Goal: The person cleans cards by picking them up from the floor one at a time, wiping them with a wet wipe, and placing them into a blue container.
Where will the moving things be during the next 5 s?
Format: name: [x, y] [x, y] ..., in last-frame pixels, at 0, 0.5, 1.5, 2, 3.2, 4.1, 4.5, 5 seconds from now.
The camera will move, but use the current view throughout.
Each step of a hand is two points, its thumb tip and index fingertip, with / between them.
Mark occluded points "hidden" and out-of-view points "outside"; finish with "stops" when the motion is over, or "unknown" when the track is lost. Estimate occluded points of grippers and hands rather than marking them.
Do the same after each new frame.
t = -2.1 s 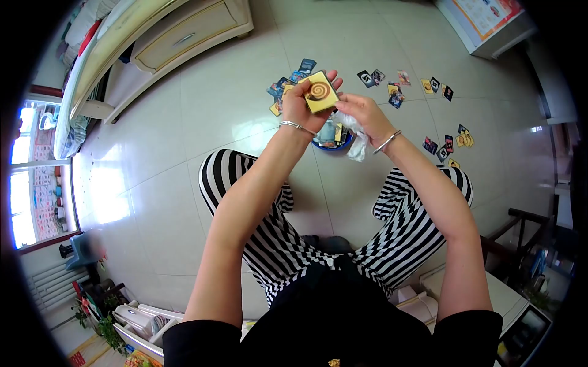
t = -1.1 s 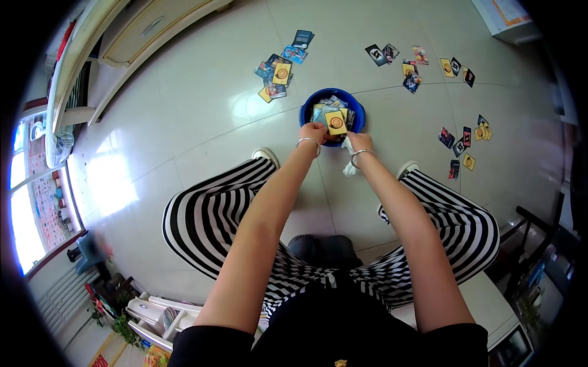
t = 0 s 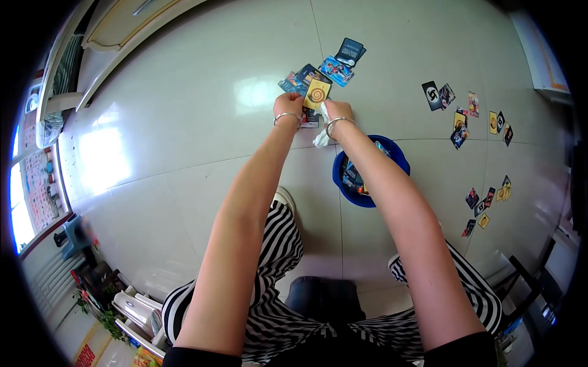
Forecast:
white wet wipe: [322, 132] [344, 152] [435, 357] [411, 366] [450, 366] [430, 348] [436, 338] [392, 235]
yellow spiral card with orange face: [317, 95] [328, 103] [415, 323] [422, 318] [435, 354] [407, 327] [436, 326] [376, 199]
left hand: [302, 97]/[299, 97] [324, 100]/[322, 105] [425, 322]/[459, 313] [410, 325]/[457, 313] [448, 361]/[480, 347] [398, 342]/[453, 316] [435, 336]/[439, 321] [371, 205]/[370, 192]
right hand: [324, 102]/[322, 109] [338, 110]/[337, 119] [430, 361]/[446, 352] [404, 366]/outside [449, 360]/outside [435, 354]/[434, 337] [445, 334]/[435, 328] [385, 204]/[384, 207]

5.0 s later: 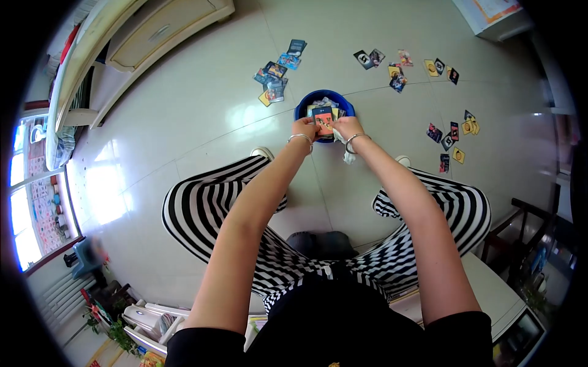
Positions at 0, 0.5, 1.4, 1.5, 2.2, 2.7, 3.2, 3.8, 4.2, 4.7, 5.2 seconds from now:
white wet wipe: [347, 150] [339, 138] [284, 115] [286, 116] [353, 146] [339, 79] [318, 110] [351, 133] [348, 89] [314, 122] [330, 67]
blue card with white and orange face: [276, 92] [276, 92] [274, 88] [274, 88] [314, 92] [345, 122] [319, 100] [312, 89] [328, 88] [328, 85] [333, 104]
left hand: [320, 126]/[319, 119] [304, 122]/[301, 119] [272, 97]/[269, 100] [272, 95]/[269, 99] [301, 65]/[327, 59] [327, 85]/[358, 87] [294, 78]/[331, 73] [275, 71]/[315, 63] [324, 68]/[338, 72] [306, 72]/[341, 68] [313, 73]/[343, 63]
right hand: [329, 122]/[333, 128] [329, 118]/[331, 120] [278, 94]/[283, 99] [278, 95]/[283, 100] [326, 102]/[325, 114] [338, 87]/[341, 73] [331, 116]/[319, 105] [344, 143]/[341, 132] [339, 92]/[337, 83] [322, 134]/[315, 121] [339, 77]/[344, 68]

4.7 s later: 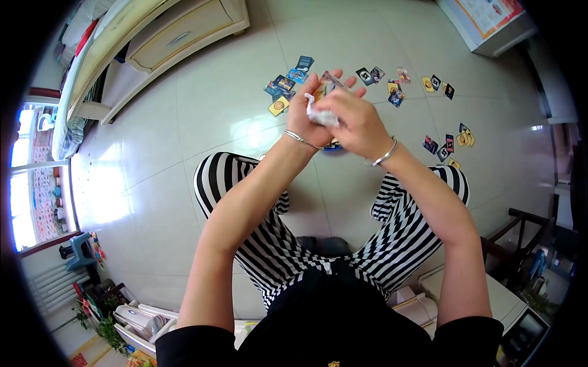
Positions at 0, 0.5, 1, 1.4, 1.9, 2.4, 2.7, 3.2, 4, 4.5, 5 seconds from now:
white wet wipe: [321, 114] [334, 73] [340, 113] [365, 146] [352, 155] [327, 145] [289, 130] [281, 123] [347, 140] [375, 113] [332, 121]
blue card with white and orange face: [333, 90] [336, 107] [318, 104] [329, 92] [329, 127] [325, 129] [325, 129] [325, 129] [325, 129] hidden hidden
yellow spiral card with yellow face: [278, 106] [278, 106] [278, 106] [278, 106] [278, 106] [278, 106] [278, 106] [282, 107] [320, 97] [337, 118] [332, 116]
left hand: [316, 76]/[343, 74] [321, 78]/[344, 70] [296, 66]/[316, 63] [317, 66]/[328, 66] [328, 125]/[327, 124] [297, 126]/[295, 123] [274, 112]/[273, 111] [275, 111]/[271, 111] [321, 95]/[325, 98] [327, 94]/[353, 99] [317, 91]/[348, 92]
right hand: [327, 124]/[322, 112] [341, 81]/[345, 74] [324, 114]/[340, 111] [344, 113]/[340, 121] [337, 134]/[341, 139] [317, 124]/[319, 127] [283, 110]/[284, 113] [281, 108]/[280, 112] [332, 108]/[333, 117] [374, 87]/[373, 96] [345, 129]/[337, 118]

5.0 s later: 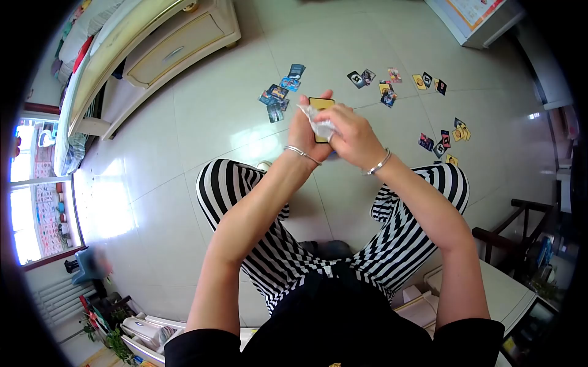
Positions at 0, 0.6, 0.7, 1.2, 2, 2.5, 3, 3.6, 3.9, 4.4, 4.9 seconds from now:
white wet wipe: [319, 123] [323, 109] [327, 132] [335, 119] [309, 131] [327, 115] [352, 124] [337, 153] [334, 149] [300, 129] [278, 123]
yellow spiral card with yellow face: [322, 119] [323, 128] [310, 120] [315, 115] [313, 109] [321, 124] [318, 115] [321, 136] [324, 136] stops
left hand: [304, 96]/[332, 94] [297, 99]/[322, 98] [285, 93]/[312, 92] [304, 84]/[317, 87] [296, 94]/[321, 89] [301, 99]/[325, 97] [305, 98]/[321, 97] [319, 127]/[318, 129] [318, 129]/[314, 128] [280, 116]/[281, 118] [265, 112]/[265, 114]
right hand: [331, 129]/[323, 120] [334, 120]/[330, 113] [329, 130]/[326, 124] [325, 109]/[323, 104] [323, 132]/[311, 125] [338, 123]/[328, 115] [343, 118]/[335, 115] [326, 137]/[326, 139] [331, 136]/[333, 137] [294, 115]/[298, 116] [274, 111]/[276, 113]

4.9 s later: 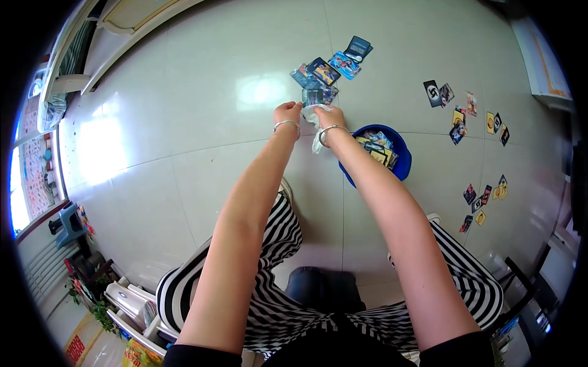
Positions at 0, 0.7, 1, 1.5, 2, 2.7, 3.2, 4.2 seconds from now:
white wet wipe: [316, 127] [367, 156] [440, 282] [478, 295] [446, 305] [473, 325] [453, 311] [445, 321]
dark gray-green foil card: [312, 99] [343, 122] [422, 220] [437, 267] [427, 251] [432, 218] [424, 234] [422, 214]
left hand: [299, 102]/[297, 103] [338, 126]/[338, 126] [441, 239]/[461, 225] [459, 280]/[480, 277] [453, 273]/[479, 268] [448, 251]/[470, 246] [456, 261]/[488, 267] [443, 252]/[485, 257]
right hand: [314, 107]/[315, 109] [357, 135]/[359, 122] [443, 271]/[435, 254] [477, 295]/[486, 292] [446, 304]/[453, 306] [491, 317]/[491, 306] [448, 310]/[461, 313] [442, 321]/[451, 319]

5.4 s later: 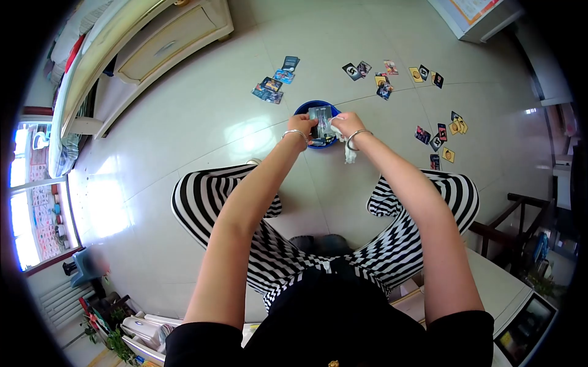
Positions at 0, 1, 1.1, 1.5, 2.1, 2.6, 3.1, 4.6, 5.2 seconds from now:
white wet wipe: [346, 144] [287, 105] [284, 100] [287, 98] [284, 91] [305, 106] [334, 88] [320, 114] [342, 110]
dark gray-green foil card: [321, 122] [308, 129] [308, 129] [308, 129] [308, 129] [308, 129] hidden hidden hidden
dark blue card with yellow artwork: [272, 84] [272, 84] [272, 84] [269, 83] [262, 77] [258, 79] [326, 112] [308, 107] [305, 98]
left hand: [317, 121]/[316, 122] [266, 95]/[265, 95] [266, 91]/[265, 91] [268, 88]/[266, 89] [260, 76]/[260, 79] [257, 78]/[262, 63] [307, 93]/[333, 96] [291, 91]/[310, 81] [283, 81]/[302, 80]
right hand: [329, 122]/[331, 128] [278, 91]/[278, 93] [275, 86]/[276, 87] [276, 85]/[281, 84] [270, 79]/[274, 81] [286, 84]/[287, 89] [332, 95]/[331, 85] [327, 119]/[322, 111] [334, 86]/[330, 82]

